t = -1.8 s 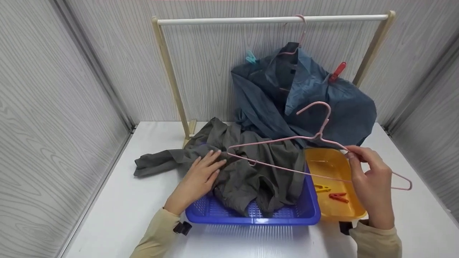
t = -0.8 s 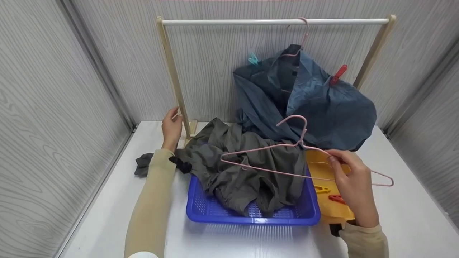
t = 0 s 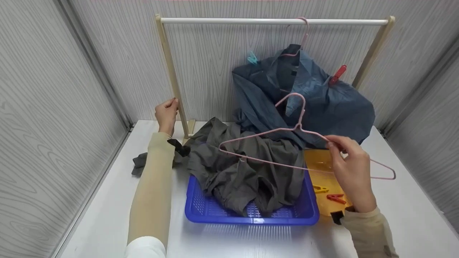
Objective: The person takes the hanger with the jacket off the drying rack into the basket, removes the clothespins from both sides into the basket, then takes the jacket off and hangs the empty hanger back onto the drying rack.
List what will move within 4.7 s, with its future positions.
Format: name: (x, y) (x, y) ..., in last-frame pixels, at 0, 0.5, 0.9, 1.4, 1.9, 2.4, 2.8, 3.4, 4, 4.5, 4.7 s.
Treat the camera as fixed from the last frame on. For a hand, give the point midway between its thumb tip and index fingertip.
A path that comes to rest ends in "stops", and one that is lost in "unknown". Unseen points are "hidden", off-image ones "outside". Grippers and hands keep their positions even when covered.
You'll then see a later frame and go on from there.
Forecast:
empty pink wire hanger: (300, 147) (277, 105) (266, 82) (257, 70) (242, 74) stops
left hand: (174, 95) (175, 95) (174, 95) (175, 95) (174, 96) (175, 96) (174, 97) (178, 120) (193, 147) (196, 148) (198, 145)
right hand: (323, 138) (297, 96) (285, 71) (274, 57) (263, 69) (270, 75) (278, 95) (292, 141) (291, 150) (290, 154) (289, 149)

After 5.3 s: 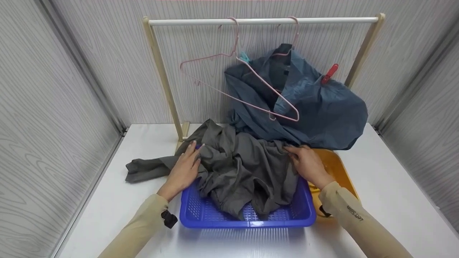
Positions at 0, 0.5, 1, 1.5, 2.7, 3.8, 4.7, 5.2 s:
left hand: (198, 148) (219, 163) (218, 166) (222, 169) (183, 153) (224, 184) (213, 162) (211, 141)
right hand: (282, 148) (279, 154) (278, 174) (273, 188) (269, 182) (270, 182) (271, 181) (278, 163)

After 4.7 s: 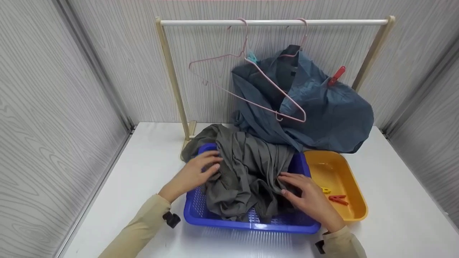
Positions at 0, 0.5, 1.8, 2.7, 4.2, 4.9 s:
left hand: (219, 160) (217, 140) stops
right hand: (276, 181) (284, 163) (277, 145) (281, 210) (279, 152) (278, 192)

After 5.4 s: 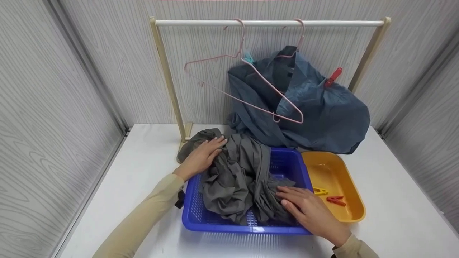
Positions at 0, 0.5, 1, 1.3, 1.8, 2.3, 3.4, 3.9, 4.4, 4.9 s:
left hand: (221, 142) (236, 172) (237, 192) (213, 162) (195, 157) (195, 153) (235, 187) (238, 215) (225, 176) (208, 143)

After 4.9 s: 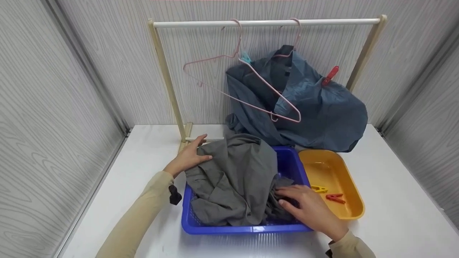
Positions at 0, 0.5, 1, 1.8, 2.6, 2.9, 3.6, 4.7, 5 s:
dark gray garment: (237, 181) (238, 180) (243, 181) (248, 186) (249, 188) (247, 189) stops
left hand: (207, 142) (211, 144) (222, 167) unknown
right hand: (273, 193) (273, 193) (274, 193) (281, 172) (257, 162) (254, 182) (253, 196) (328, 110) (339, 99)

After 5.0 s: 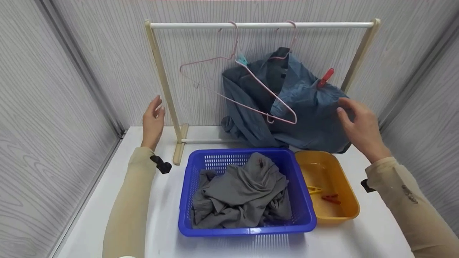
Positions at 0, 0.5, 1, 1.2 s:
right hand: (334, 101) (339, 93) (340, 92) (347, 89)

